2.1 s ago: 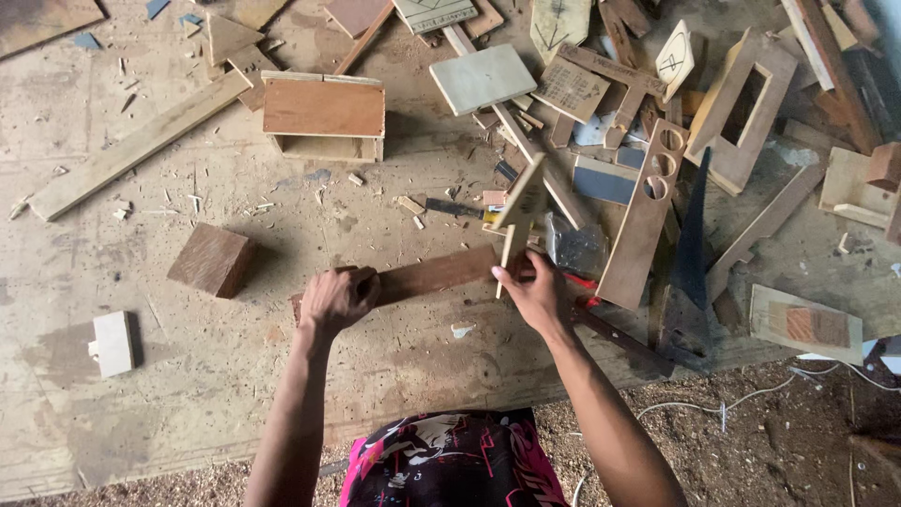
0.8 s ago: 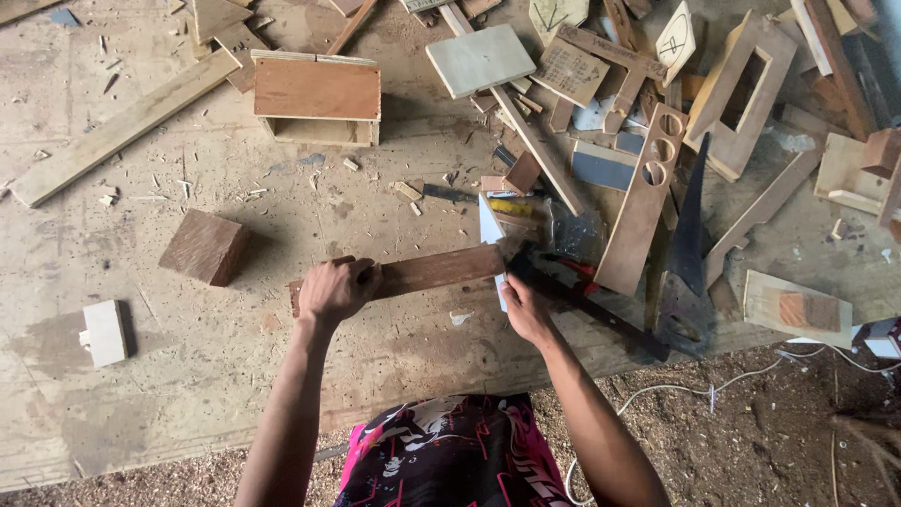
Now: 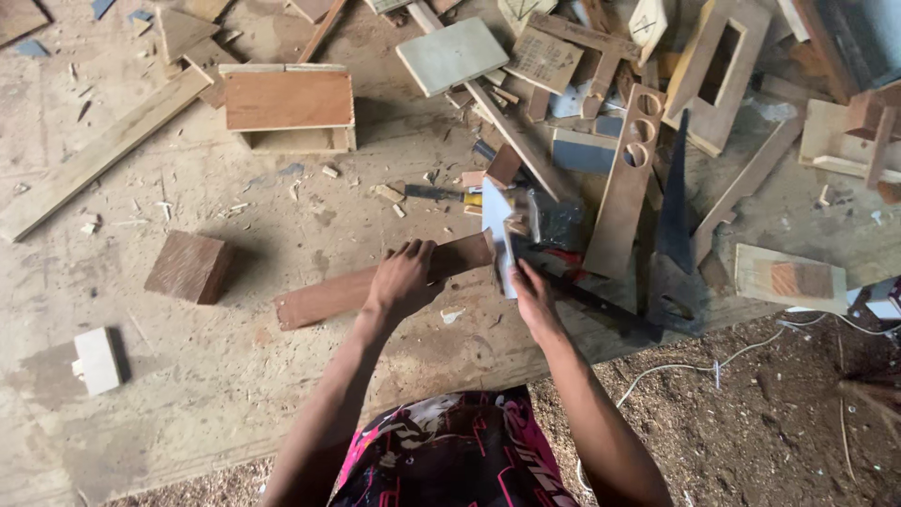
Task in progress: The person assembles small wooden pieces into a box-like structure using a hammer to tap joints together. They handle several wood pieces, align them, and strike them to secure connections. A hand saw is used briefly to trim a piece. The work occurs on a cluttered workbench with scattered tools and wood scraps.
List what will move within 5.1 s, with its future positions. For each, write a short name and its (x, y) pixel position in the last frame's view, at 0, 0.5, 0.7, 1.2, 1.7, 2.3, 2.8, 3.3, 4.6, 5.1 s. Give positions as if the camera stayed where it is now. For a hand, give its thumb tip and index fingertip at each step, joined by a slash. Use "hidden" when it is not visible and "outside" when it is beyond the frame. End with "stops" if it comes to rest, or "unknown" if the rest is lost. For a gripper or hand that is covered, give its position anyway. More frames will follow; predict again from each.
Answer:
long brown wooden slat with end blocks: (383, 282) (442, 205) (442, 216) (433, 229) (442, 208) (454, 195) (444, 203) (361, 292) (349, 296) (349, 296)
arrow-shaped wooden sign: (500, 232) (501, 165) (440, 170) (426, 169) (473, 153) (579, 94) (476, 155) (504, 157) (417, 248) (401, 255)
left hand: (443, 281)/(429, 245) (445, 263)/(400, 219) (446, 260)/(405, 219) (449, 265)/(408, 216) (446, 260)/(407, 215) (444, 257)/(407, 212) (448, 256)/(399, 207) (427, 281)/(410, 218) (421, 298)/(421, 296) (400, 305)/(405, 300)
right hand: (514, 269)/(518, 258) (540, 251)/(551, 217) (487, 247)/(496, 213) (473, 244)/(478, 214) (511, 221)/(514, 222) (566, 232)/(559, 225) (523, 239)/(511, 230) (531, 241)/(508, 246) (439, 320)/(459, 270) (525, 342)/(523, 313)

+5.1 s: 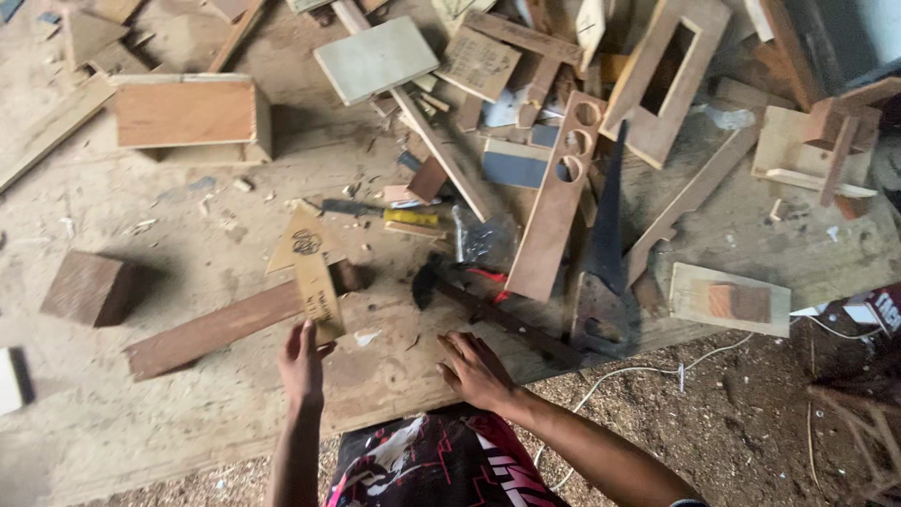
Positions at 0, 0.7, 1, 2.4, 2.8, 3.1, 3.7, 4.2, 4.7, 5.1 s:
arrow-shaped wooden sign: (311, 270) (317, 262) (320, 260) (325, 267) (325, 269) (327, 266) (328, 266) (380, 272) (416, 328) (409, 303)
left hand: (305, 324)/(316, 318) (320, 318)/(333, 318) (323, 316)/(338, 316) (331, 324)/(344, 325) (338, 323)/(351, 326) (338, 325)/(350, 325) (313, 329)/(326, 320) (331, 329)/(332, 309) (359, 364)/(363, 350) (357, 346)/(337, 320)
right hand: (439, 366)/(441, 334) (472, 284)/(477, 261) (457, 279)/(460, 263) (410, 229)/(409, 210) (397, 199)/(396, 196) (388, 163)/(390, 162) (428, 205)/(431, 203) (487, 285)/(489, 279) (459, 324)/(459, 316) (450, 296)/(449, 293)

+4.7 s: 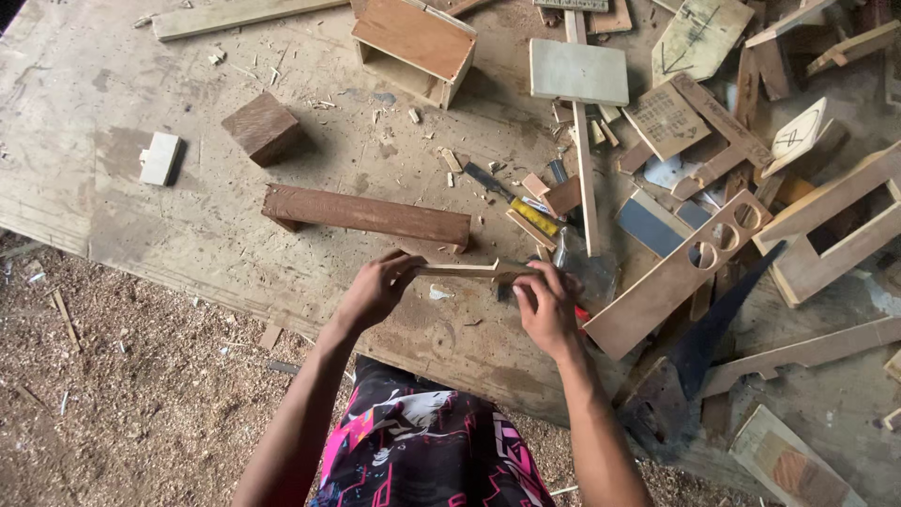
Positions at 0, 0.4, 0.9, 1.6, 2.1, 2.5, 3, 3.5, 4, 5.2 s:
arrow-shaped wooden sign: (479, 270) (481, 252) (476, 229) (477, 233) (479, 231) (478, 227) (475, 221) (482, 232) (475, 234) (465, 232)
claw hammer with wooden handle: (538, 275) (538, 275) (538, 275) (538, 275) (552, 330) (557, 333) (553, 346) (561, 333) (496, 247) (490, 236)
left hand: (417, 270)/(425, 263) (422, 258)/(418, 228) (420, 243)/(422, 223) (423, 244)/(419, 216) (422, 237)/(421, 216) (422, 231)/(423, 217) (426, 222)/(425, 211) (423, 235)/(425, 223) (423, 237)/(427, 225) (422, 241)/(428, 231)
right hand: (517, 289)/(521, 282) (517, 269)/(518, 266) (520, 237)/(518, 235) (569, 251)/(571, 246) (540, 315)/(561, 304) (538, 328)/(554, 313) (532, 336)/(549, 327) (539, 332)/(545, 338) (475, 224)/(479, 221) (467, 234)/(473, 234)

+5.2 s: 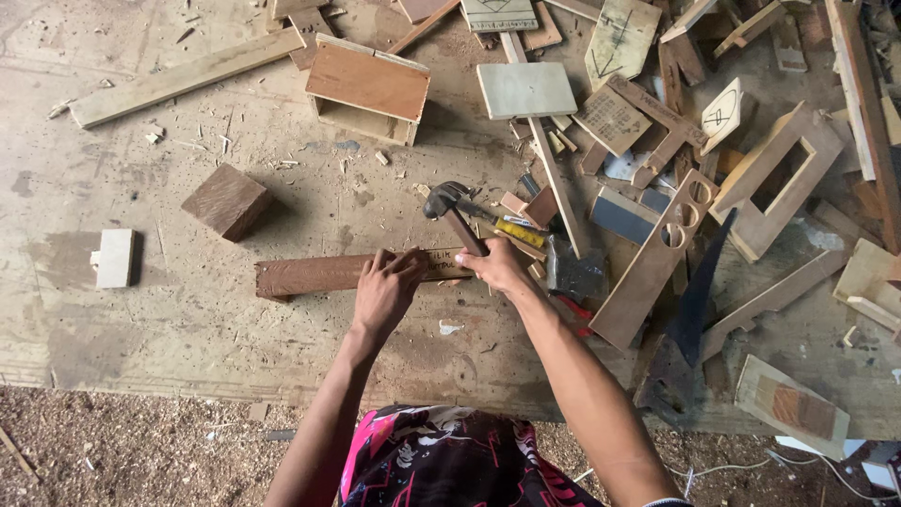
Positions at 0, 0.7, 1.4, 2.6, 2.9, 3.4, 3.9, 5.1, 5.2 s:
arrow-shaped wooden sign: (459, 262) (473, 258) (474, 256) (470, 261) (475, 256) (478, 256) stops
claw hammer with wooden handle: (486, 261) (518, 281) (519, 290) (543, 272) (530, 263) (541, 294) (526, 303) (538, 282) (535, 281)
right hand: (458, 263)/(463, 260) (496, 258)/(504, 269) (506, 284)/(515, 280) (497, 260)/(500, 250) (509, 263)/(514, 252) (530, 293)/(540, 273) (518, 306)/(527, 306) (531, 284)/(536, 282) (528, 284)/(532, 280)

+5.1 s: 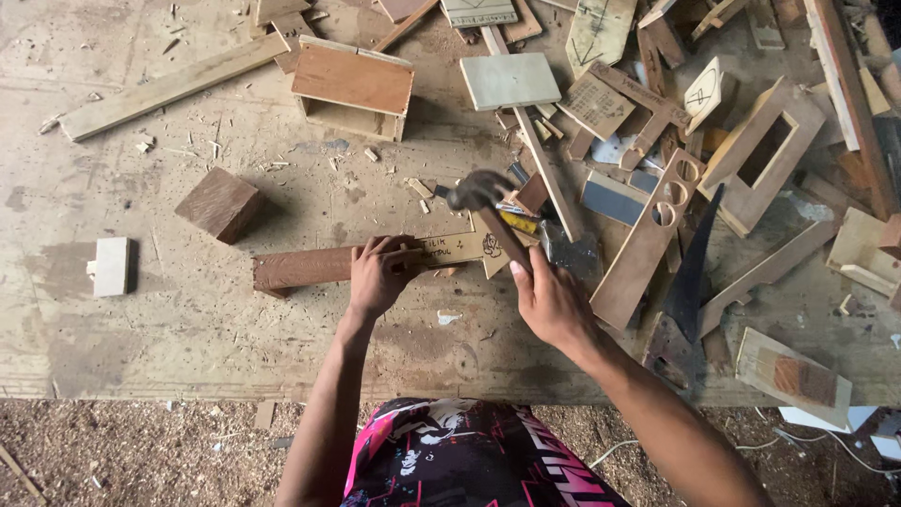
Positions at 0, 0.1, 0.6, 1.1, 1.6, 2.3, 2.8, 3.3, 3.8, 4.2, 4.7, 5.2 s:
claw hammer with wooden handle: (524, 265) (521, 265) (519, 282) (532, 260) (536, 262) (533, 273) (576, 249) (548, 272) (518, 298) (556, 277) (578, 264) (533, 296)
right hand: (517, 269)/(522, 267) (514, 269)/(519, 266) (511, 284)/(521, 290) (524, 265)/(531, 273) (529, 270)/(534, 274) (523, 275)/(529, 274) (562, 264)/(564, 270) (541, 271)/(549, 283) (509, 297)/(519, 304) (535, 281)/(540, 281) (559, 276)/(562, 277) (525, 295)/(531, 301)

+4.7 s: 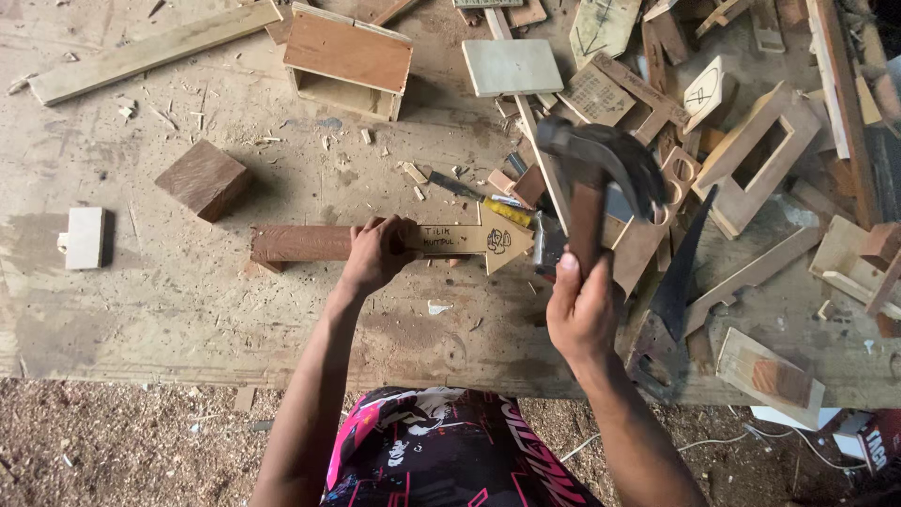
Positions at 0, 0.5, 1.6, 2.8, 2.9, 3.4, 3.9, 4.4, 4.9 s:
long brown wooden slat with end blocks: (355, 242) (353, 245) (357, 240) (383, 232) (397, 225) (400, 262) (396, 250) (358, 257) (356, 260)
arrow-shaped wooden sign: (473, 239) (472, 242) (472, 239) (438, 122) (415, 79) (418, 138) (440, 115) (454, 178) (455, 189)
claw hammer with wooden handle: (583, 253) (534, 284) (513, 299) (531, 366) (529, 365) (528, 362) (523, 357) (519, 357) (523, 365)
left hand: (421, 257)/(411, 230) (420, 254)/(411, 230) (420, 253)/(413, 224) (426, 188)/(418, 187) (413, 164)/(414, 184) (392, 199)/(421, 216) (408, 191)/(399, 169) (434, 222)/(399, 207) (432, 224)/(402, 207)
right hand: (564, 265)/(566, 266) (527, 283)/(531, 289) (505, 298)/(513, 305) (526, 365)/(529, 367) (523, 365)/(525, 367) (522, 363)/(521, 369) (517, 361)/(519, 368) (513, 355)/(512, 365) (519, 345)/(513, 362)

